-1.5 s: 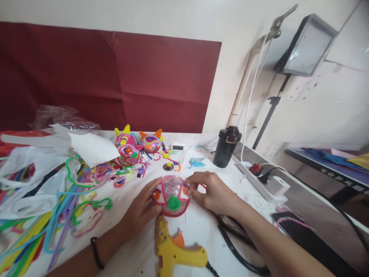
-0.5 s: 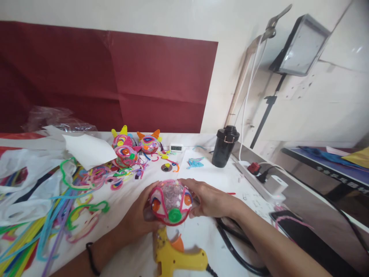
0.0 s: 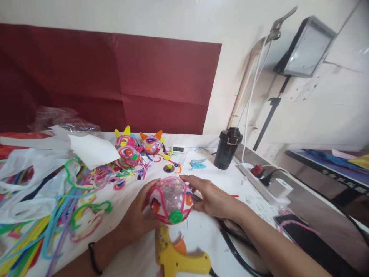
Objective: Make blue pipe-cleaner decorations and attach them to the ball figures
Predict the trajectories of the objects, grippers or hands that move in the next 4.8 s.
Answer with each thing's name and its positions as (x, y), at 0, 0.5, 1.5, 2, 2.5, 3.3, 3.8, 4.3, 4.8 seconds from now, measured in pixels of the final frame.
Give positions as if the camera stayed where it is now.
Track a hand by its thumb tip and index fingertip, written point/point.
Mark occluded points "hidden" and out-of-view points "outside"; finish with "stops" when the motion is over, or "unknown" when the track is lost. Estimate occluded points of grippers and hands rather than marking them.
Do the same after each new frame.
pink pipe-cleaner ball figure with green nose: (171, 200) (169, 198) (164, 195) (162, 197) (162, 197) (159, 194) (159, 193) stops
left hand: (164, 220)/(156, 182) (159, 218)/(155, 184) (151, 210)/(154, 180) (149, 203)/(153, 180) (151, 198)/(155, 180) (147, 205)/(152, 178) (143, 194)/(151, 178) (149, 209)/(150, 182) (151, 212)/(154, 186)
right hand: (190, 206)/(178, 177) (187, 198)/(176, 177) (184, 196)/(174, 177) (182, 199)/(173, 179) (181, 202)/(172, 180) (175, 204)/(172, 182) (176, 202)/(172, 181) (178, 198)/(175, 180) (176, 199)/(173, 185)

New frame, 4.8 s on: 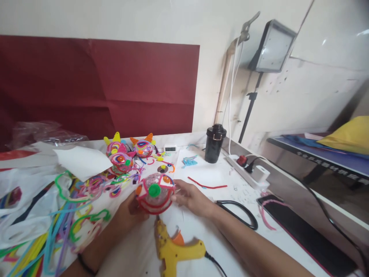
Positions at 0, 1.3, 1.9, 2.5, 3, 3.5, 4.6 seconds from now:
pink pipe-cleaner ball figure with green nose: (156, 193) (160, 191) (162, 189) (163, 192) (164, 193) (163, 197) (165, 197)
left hand: (148, 214)/(149, 189) (151, 207)/(145, 185) (143, 201)/(147, 182) (146, 187)/(149, 181) (150, 186)/(150, 182) (151, 191)/(149, 186) (153, 191)/(156, 181)
right hand: (170, 198)/(167, 185) (176, 199)/(174, 189) (176, 200)/(176, 182) (181, 199)/(177, 179) (184, 197)/(178, 179) (184, 199)/(175, 181) (191, 216)/(176, 208)

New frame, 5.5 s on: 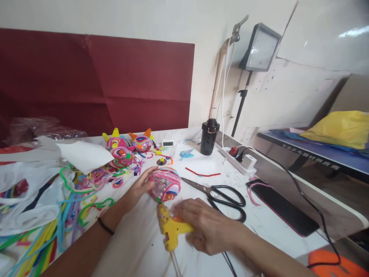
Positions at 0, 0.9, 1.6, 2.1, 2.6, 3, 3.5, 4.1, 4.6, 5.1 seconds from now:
pink pipe-cleaner ball figure with green nose: (165, 185) (162, 185) (167, 186) (170, 187) (172, 187) stops
yellow hot glue gun: (171, 227) (193, 238) (200, 213) (205, 196) (206, 189) (204, 189) (204, 195) (201, 198) (200, 199) (200, 201)
left hand: (154, 180)/(159, 168) (149, 182)/(155, 169) (158, 201)/(157, 172) (168, 204)/(163, 172) (174, 204)/(165, 172) (174, 208)/(167, 173) (166, 195)/(168, 175) stops
right hand: (193, 243)/(173, 219) (218, 253)/(191, 227) unknown

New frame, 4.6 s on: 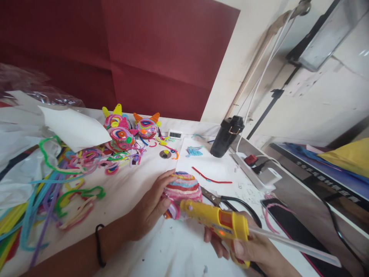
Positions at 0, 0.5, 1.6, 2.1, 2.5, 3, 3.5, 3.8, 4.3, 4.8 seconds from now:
yellow hot glue gun: (216, 218) (215, 220) (218, 228) (220, 231) (220, 232) (218, 229) (213, 220) (210, 216) (205, 207) (204, 198)
right hand: (237, 250)/(207, 239) (237, 251)/(211, 237) (235, 265)/(221, 247) (233, 267)/(218, 245) (233, 268)/(214, 245) (232, 266)/(212, 247) (231, 256)/(209, 238) (225, 248)/(210, 237) (220, 231)/(208, 227) (221, 221)/(209, 224)

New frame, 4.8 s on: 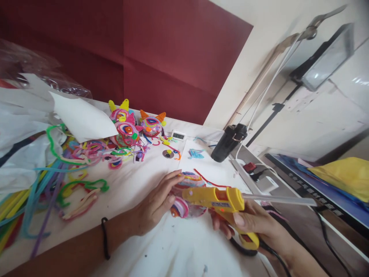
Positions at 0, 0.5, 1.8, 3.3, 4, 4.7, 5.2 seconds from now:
pink pipe-cleaner ball figure with green nose: (189, 194) (189, 194) (191, 192) (192, 190) (194, 191) (191, 190) (180, 195)
yellow hot glue gun: (213, 198) (254, 214) (197, 271) stops
right hand: (234, 220)/(218, 223) (280, 257)/(236, 230) (204, 209)/(205, 195) (196, 203)/(202, 184) (214, 190)/(212, 173) (209, 196)/(202, 186) (200, 203)/(194, 191)

